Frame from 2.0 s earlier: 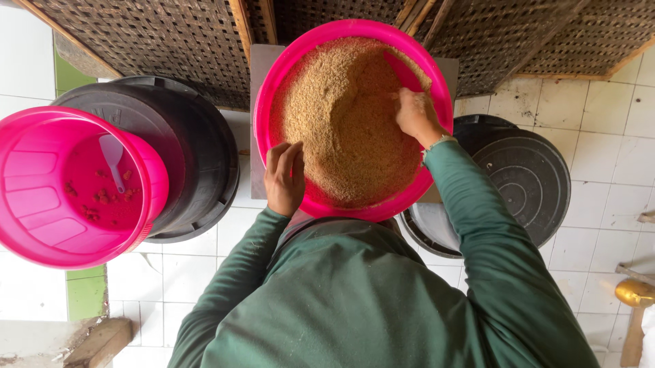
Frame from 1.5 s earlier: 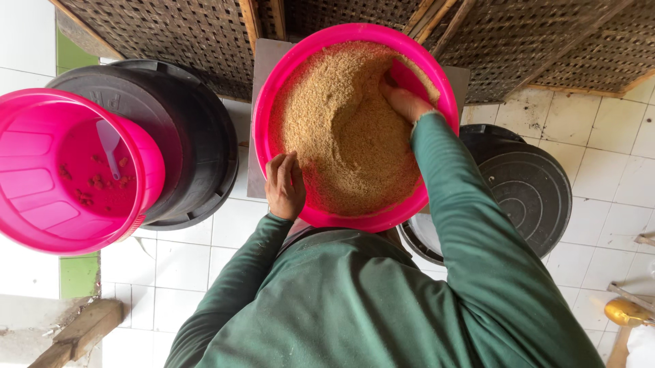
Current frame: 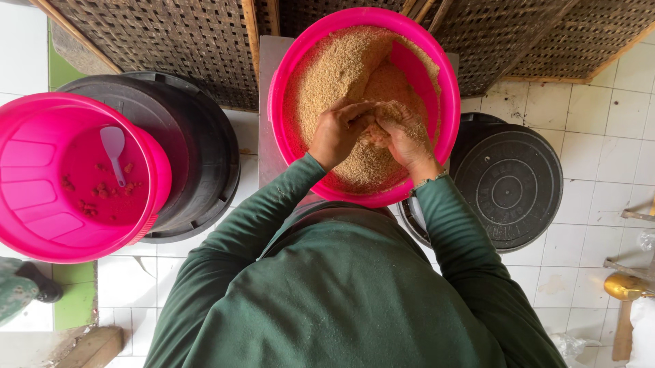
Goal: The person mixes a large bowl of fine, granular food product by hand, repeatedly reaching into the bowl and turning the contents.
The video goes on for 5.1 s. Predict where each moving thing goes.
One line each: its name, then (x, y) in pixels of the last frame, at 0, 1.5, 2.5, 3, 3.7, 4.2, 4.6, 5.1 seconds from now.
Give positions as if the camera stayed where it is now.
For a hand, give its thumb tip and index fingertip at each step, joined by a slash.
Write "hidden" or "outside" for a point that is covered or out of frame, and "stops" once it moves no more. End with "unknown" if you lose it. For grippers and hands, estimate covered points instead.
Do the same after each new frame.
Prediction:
left hand: (368, 119)/(369, 105) (334, 117)/(336, 110) (358, 107)/(369, 101) (355, 90)/(378, 96) (352, 89)/(379, 99) (350, 86)/(382, 102) (352, 92)/(371, 102) (295, 124)/(297, 120)
right hand: (381, 115)/(377, 106) (409, 95)/(407, 93) (380, 120)/(379, 105) (383, 110)/(385, 102) (385, 119)/(386, 108) (382, 124)/(384, 113) (390, 117)/(390, 105) (410, 125)/(414, 114)

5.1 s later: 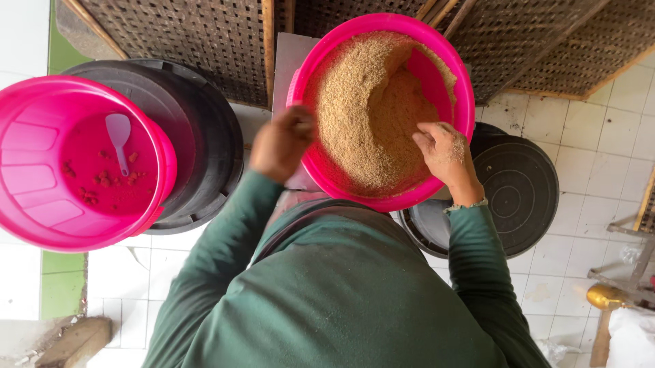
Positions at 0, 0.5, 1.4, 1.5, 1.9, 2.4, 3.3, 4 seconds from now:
large pink mixing bowl: (381, 112) (381, 112) (368, 113) (370, 108) (373, 103) (377, 98) stops
left hand: (302, 122)/(305, 118) (53, 170)/(63, 164) (287, 131)/(275, 137) (287, 110)/(273, 114) (303, 57)/(288, 56) (333, 122)/(318, 105) (329, 119)/(318, 108) (332, 121)/(323, 109)
right hand: (417, 132)/(422, 121) (422, 125)/(425, 124) (404, 112)/(401, 106) (407, 118)/(405, 113) (400, 128)/(396, 119) (390, 115)/(384, 110) (401, 107)/(400, 100) (390, 114)/(384, 116)

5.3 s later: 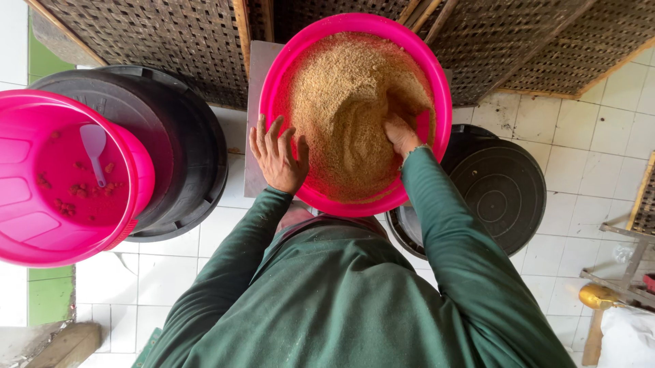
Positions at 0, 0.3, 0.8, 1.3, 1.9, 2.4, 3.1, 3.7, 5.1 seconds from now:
left hand: (301, 137)/(293, 129) (300, 135)/(292, 126) (349, 130)/(347, 114) (359, 134)/(357, 123) (296, 152)/(294, 146) (290, 152)/(289, 145) (295, 153)/(295, 147) (302, 157)/(297, 148) (336, 148)/(340, 140)
right hand: (379, 120)/(374, 116) (379, 123)/(383, 109) (375, 117)/(367, 106) (371, 133)/(365, 119) (382, 101)/(384, 100) (375, 95)/(380, 93) (380, 116)/(375, 104) (394, 130)/(396, 125) (370, 132)/(369, 137)

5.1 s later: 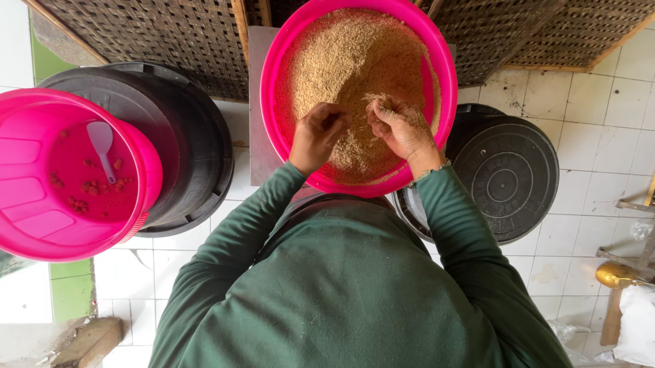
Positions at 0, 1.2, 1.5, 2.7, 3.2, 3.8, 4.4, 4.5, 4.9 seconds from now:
left hand: (345, 121)/(348, 114) (306, 125)/(309, 123) (312, 127)/(317, 122) (316, 106)/(337, 105) (336, 112)/(349, 108) (79, 149)/(80, 151) (249, 132)/(220, 121) (286, 127)/(254, 112) (296, 119)/(269, 105)
right hand: (378, 105)/(377, 109) (411, 119)/(411, 118) (401, 107)/(396, 110) (360, 113)/(358, 109) (371, 113)/(368, 107) (392, 121)/(401, 123) (394, 74)/(392, 61) (394, 76)/(392, 69) (384, 74)/(383, 77)

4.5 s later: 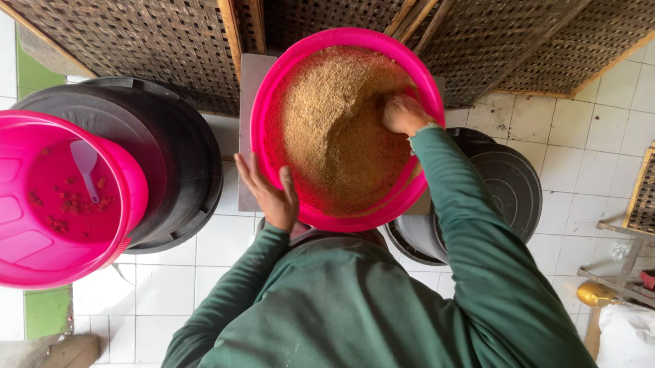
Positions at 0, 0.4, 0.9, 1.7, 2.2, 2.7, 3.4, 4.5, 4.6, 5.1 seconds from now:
left hand: (282, 170)/(249, 156) (292, 164)/(264, 151) (298, 161)/(271, 149) (340, 180)/(330, 161) (336, 167)/(332, 148) (304, 163)/(301, 150) (361, 162)/(357, 142) (363, 157)/(365, 147) (363, 154)/(365, 146) (360, 149)/(364, 135)
right hand: (389, 109)/(387, 101) (379, 104)/(378, 106) (379, 112)/(378, 110) (372, 109)/(374, 99) (349, 133)/(342, 128) (369, 137)/(368, 120) (371, 144)/(367, 135) (374, 150)/(370, 146) (377, 147)/(376, 145) (379, 153)/(376, 143)

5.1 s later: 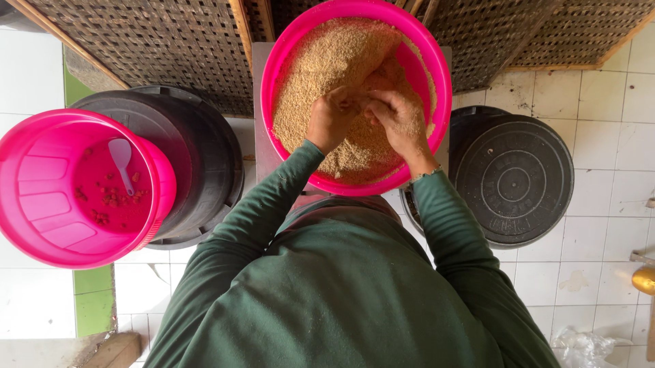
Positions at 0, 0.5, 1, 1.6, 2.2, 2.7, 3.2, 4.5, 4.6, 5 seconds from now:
left hand: (357, 102)/(361, 89) (369, 84)/(358, 56) (375, 69)/(379, 52) (315, 115)/(318, 104) (314, 115)/(318, 104) (276, 115)/(294, 116) (89, 186)/(98, 191) (350, 143)/(328, 105) (348, 134)/(334, 101) (363, 122)/(362, 104)
right hand: (375, 103)/(372, 93) (386, 79)/(389, 73) (385, 72)/(388, 63) (389, 80)/(384, 76) (384, 81)/(385, 79) (343, 115)/(343, 106) (407, 132)/(411, 128) (378, 129)/(377, 121) (379, 124)/(377, 121) (382, 113)/(380, 118)

